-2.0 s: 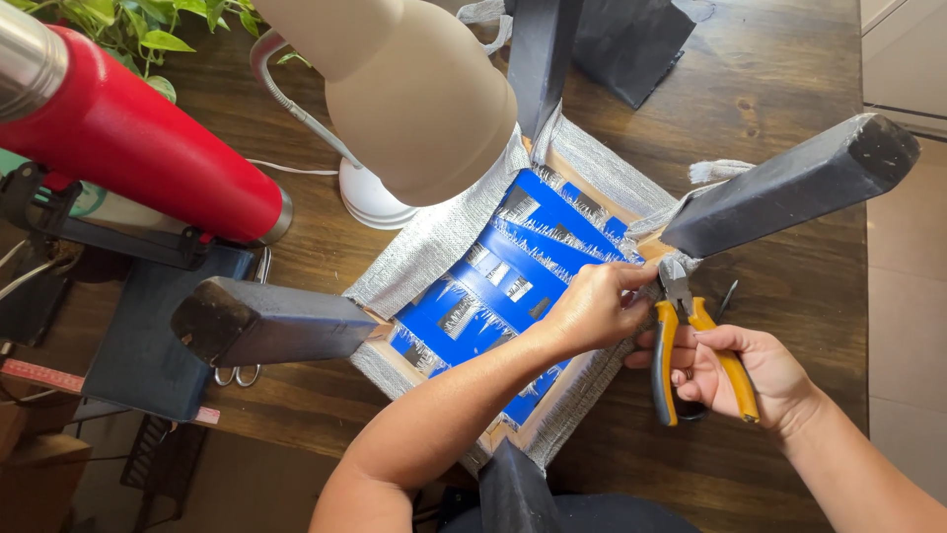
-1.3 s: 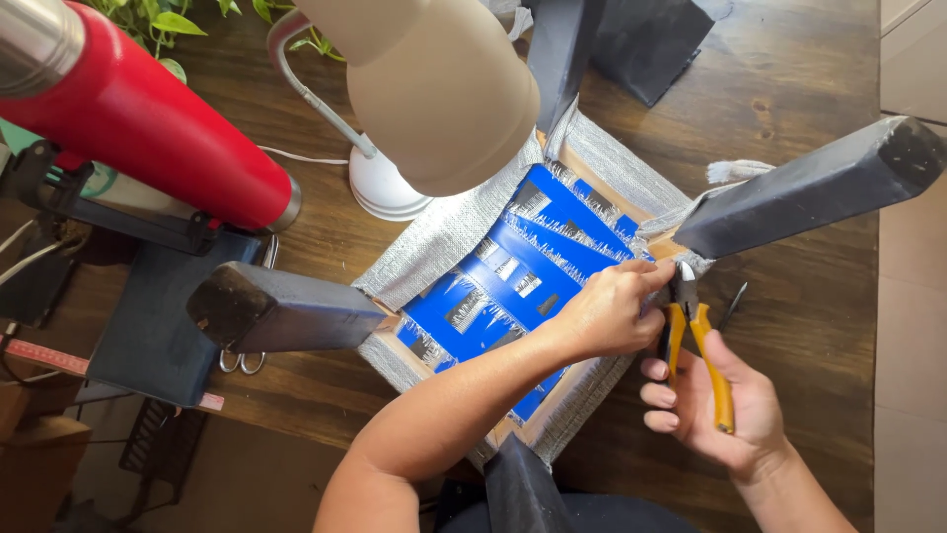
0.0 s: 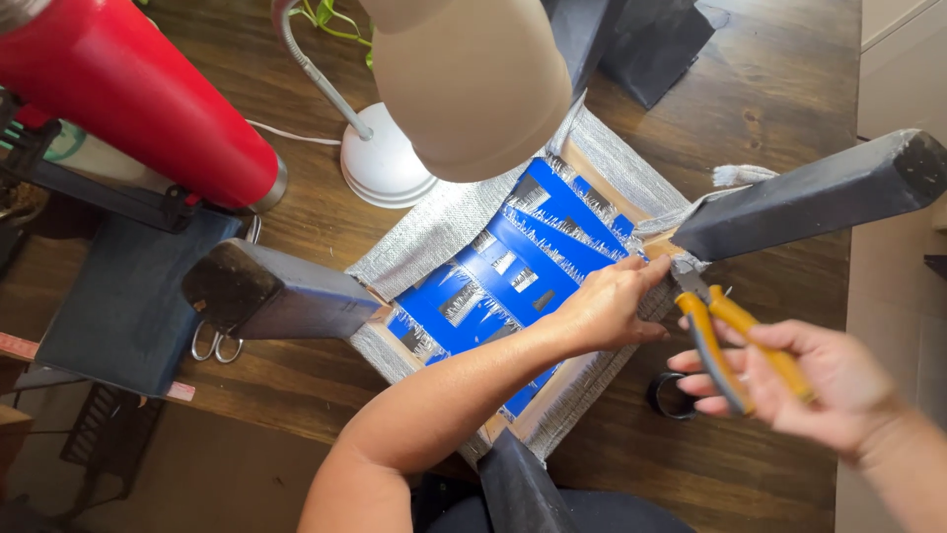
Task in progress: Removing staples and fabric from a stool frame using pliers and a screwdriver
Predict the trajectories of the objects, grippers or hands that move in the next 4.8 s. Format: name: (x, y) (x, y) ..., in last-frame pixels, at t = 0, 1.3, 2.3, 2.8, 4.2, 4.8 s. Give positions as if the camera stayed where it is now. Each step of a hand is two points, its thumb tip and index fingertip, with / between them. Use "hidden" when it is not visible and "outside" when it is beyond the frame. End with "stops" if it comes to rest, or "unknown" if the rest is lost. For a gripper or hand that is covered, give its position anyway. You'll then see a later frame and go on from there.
yellow and gray handled cutting pliers: (718, 323) (708, 297) (711, 331) (707, 331) (672, 377) (700, 336)
left hand: (664, 339)/(669, 274) (653, 315)/(647, 294) (362, 369)/(352, 346) (337, 345)/(332, 341) (623, 315)/(615, 323) (330, 354)/(328, 346)
right hand: (741, 325)/(676, 319) (721, 339)/(734, 318) (723, 343)/(677, 335) (701, 333)/(675, 341) (669, 394)/(673, 389) (718, 328)/(660, 330)

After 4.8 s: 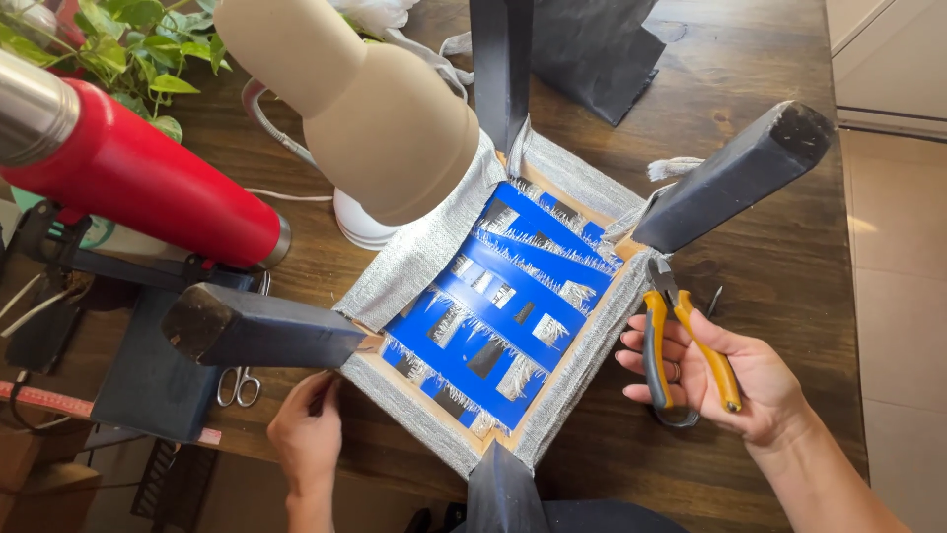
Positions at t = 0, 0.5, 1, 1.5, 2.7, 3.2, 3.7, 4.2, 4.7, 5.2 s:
yellow and gray handled cutting pliers: (675, 326) (671, 325) (689, 325) (699, 322) (691, 314) (690, 362) (627, 447) (711, 409) (747, 412) (750, 423)
left hand: (333, 384)/(331, 376) (367, 371)/(374, 372) (652, 327)/(637, 249) (651, 305)/(675, 268) (636, 307)/(629, 261) (633, 339)/(661, 276) (557, 398)/(581, 401) (326, 414)/(325, 408) (486, 344)/(486, 323) (638, 285)/(637, 291)
right hand: (690, 315)/(636, 325) (673, 323)/(644, 329) (687, 331)/(661, 339) (677, 324)/(685, 341) (700, 383)/(665, 325) (717, 411)/(699, 338) (648, 464)/(640, 461) (699, 426)/(694, 424) (730, 428)/(706, 427) (726, 438)/(710, 437)

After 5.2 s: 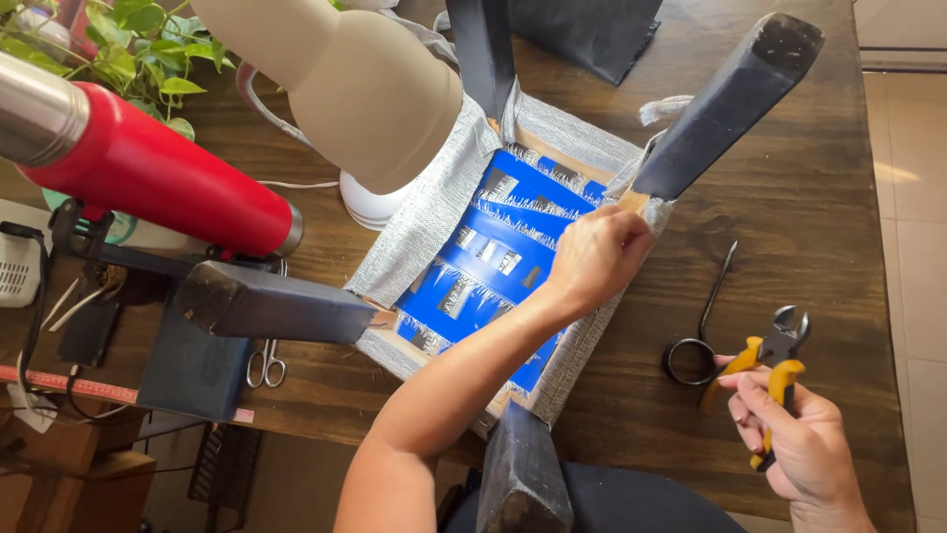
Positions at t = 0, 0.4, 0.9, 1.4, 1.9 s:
yellow and gray handled cutting pliers: (768, 369) (752, 364) (740, 365) (728, 364) (702, 368)
left hand: (643, 235)/(643, 242) (639, 229)/(637, 235) (669, 230)/(646, 230) (659, 238)/(663, 213) (614, 277)/(607, 275)
right hand: (742, 385)/(727, 385) (731, 375)/(716, 379) (723, 374)/(706, 381) (712, 376)/(702, 380) (698, 380)/(679, 391)

